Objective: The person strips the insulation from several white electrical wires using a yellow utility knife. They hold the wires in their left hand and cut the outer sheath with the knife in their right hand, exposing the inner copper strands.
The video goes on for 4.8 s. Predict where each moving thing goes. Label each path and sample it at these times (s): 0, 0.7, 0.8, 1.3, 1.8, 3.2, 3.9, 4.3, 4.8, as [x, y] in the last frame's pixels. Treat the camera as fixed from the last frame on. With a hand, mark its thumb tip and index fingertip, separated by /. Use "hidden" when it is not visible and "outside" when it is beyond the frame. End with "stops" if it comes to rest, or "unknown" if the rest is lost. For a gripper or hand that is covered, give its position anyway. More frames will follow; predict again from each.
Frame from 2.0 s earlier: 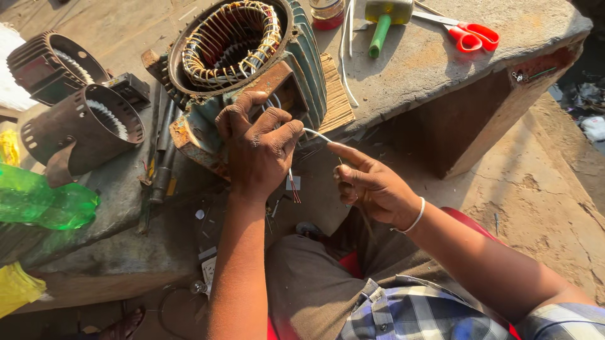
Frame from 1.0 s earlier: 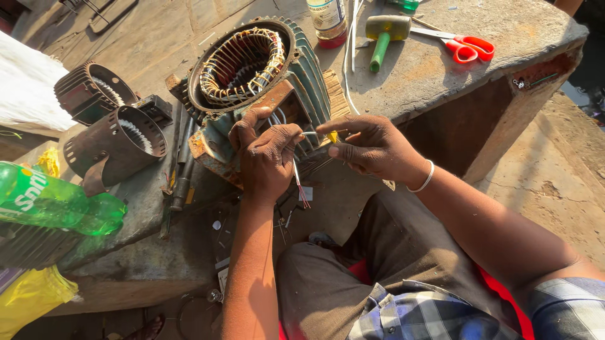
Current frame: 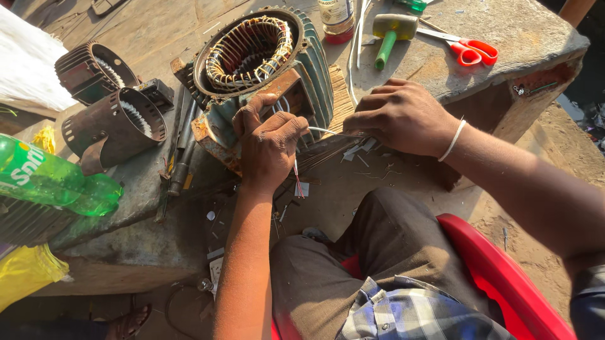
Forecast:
yellow utility knife: [412, 148] [428, 146] [442, 120] [323, 142] [386, 99] [374, 99] [357, 124] [394, 153] [353, 179]
left hand: [304, 129]/[307, 127] [284, 137]/[299, 129] [281, 143]/[296, 141] [298, 135]/[305, 133] [312, 117]/[307, 113] [306, 128]/[305, 128] stops
right hand: [358, 133]/[345, 129] [411, 158]/[419, 145] [416, 126]/[428, 113] [306, 152]/[308, 142] [387, 103]/[381, 94] [327, 145]/[337, 131] [316, 145]/[331, 133] [383, 157]/[377, 143] [339, 140]/[324, 128]

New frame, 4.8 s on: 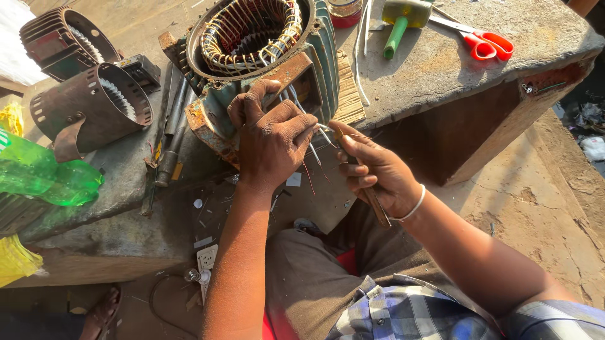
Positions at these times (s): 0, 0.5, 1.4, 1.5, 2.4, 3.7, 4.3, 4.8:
yellow utility knife: [364, 181] [409, 185] [363, 153] [357, 152] [358, 165] [435, 67] [451, 73] [389, 143]
right hand: [352, 139]/[333, 123] [396, 143]/[379, 132] [344, 150]/[336, 121] [335, 148]/[326, 123] [338, 139]/[331, 116] [416, 115]/[416, 114] [393, 148]/[401, 130] [358, 155]/[374, 144]

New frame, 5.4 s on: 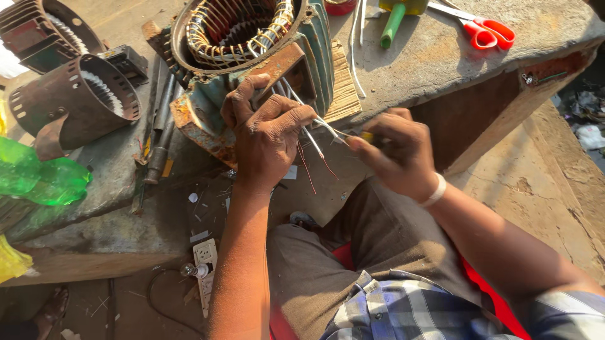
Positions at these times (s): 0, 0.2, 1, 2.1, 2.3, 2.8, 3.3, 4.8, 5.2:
yellow utility knife: [378, 140] [419, 142] [383, 145] [368, 174] [362, 172] [362, 178] [388, 131] hidden [344, 131]
right hand: [354, 147]/[366, 142] [401, 141]/[398, 133] [376, 122]/[369, 103] [351, 123]/[327, 113] [348, 122]/[331, 115] [352, 145]/[333, 125] [378, 147]/[372, 116] [337, 165]/[360, 158] [317, 141]/[342, 130]

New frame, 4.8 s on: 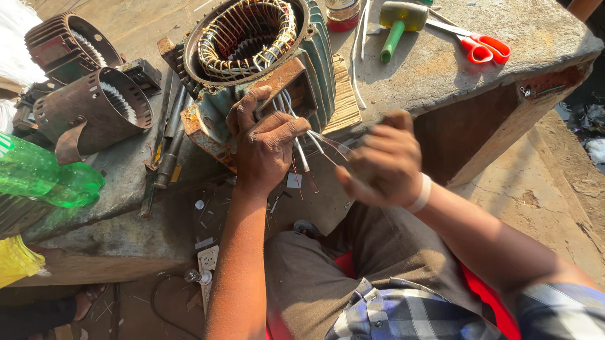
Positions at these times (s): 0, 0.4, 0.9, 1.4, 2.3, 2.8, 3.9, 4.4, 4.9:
yellow utility knife: hidden [343, 141] [380, 140] [369, 135] [347, 125] [311, 137] [418, 126] [420, 151] [346, 149]
left hand: [299, 128]/[309, 127] [299, 128]/[309, 126] [299, 128]/[309, 128] [298, 128]/[309, 129] [290, 121]/[295, 117] [283, 131]/[293, 120] [291, 131]/[301, 132] [298, 129]/[303, 132] [296, 128]/[302, 129]
right hand: [335, 172]/[357, 166] [317, 150]/[341, 139] [346, 156]/[367, 133] [365, 164]/[384, 148] [346, 141]/[330, 112] [315, 150]/[290, 140] [356, 178]/[374, 164] [354, 187]/[368, 171] [328, 164]/[321, 134]

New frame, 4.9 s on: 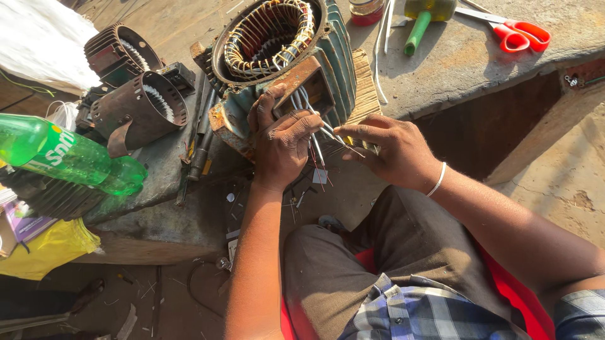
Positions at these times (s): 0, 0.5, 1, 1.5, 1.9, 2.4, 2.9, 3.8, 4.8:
yellow utility knife: [364, 144] [350, 142] [436, 112] [348, 122] [353, 127] [362, 136] [343, 139] [422, 111] [433, 89]
bunch of white electrical wires: [320, 132] [318, 132] [321, 128] [315, 124] [325, 127] [322, 128] [312, 117] [324, 127] [327, 131]
left hand: [314, 124]/[320, 125] [314, 124]/[322, 123] [316, 125]/[324, 119] [312, 141]/[318, 137] [327, 123]/[325, 119] [320, 126]/[329, 122] [309, 127]/[327, 120] [308, 125]/[327, 123] [316, 126]/[327, 125]
right hand: [346, 159]/[339, 130] [335, 160]/[329, 128] [396, 128]/[402, 97] [325, 137]/[330, 125] [373, 96]/[366, 83] [351, 154]/[338, 122] [337, 156]/[324, 132] [420, 126]/[415, 99] [377, 152]/[388, 129]

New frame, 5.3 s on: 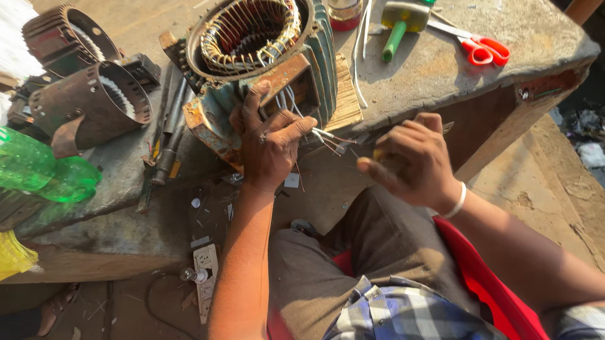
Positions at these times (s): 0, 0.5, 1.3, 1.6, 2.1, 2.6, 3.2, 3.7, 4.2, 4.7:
yellow utility knife: [402, 146] [362, 143] [358, 169] [364, 168] [372, 187] [378, 184] [362, 185] [387, 202] [345, 146] [342, 142]
right hand: [359, 169]/[380, 155] [335, 149]/[349, 150] [333, 158]/[325, 130] [352, 144]/[345, 122] [358, 147]/[339, 126] [371, 132]/[360, 123] [344, 131]/[329, 124] [370, 162]/[355, 146] [331, 158]/[321, 128] [328, 157]/[317, 130]

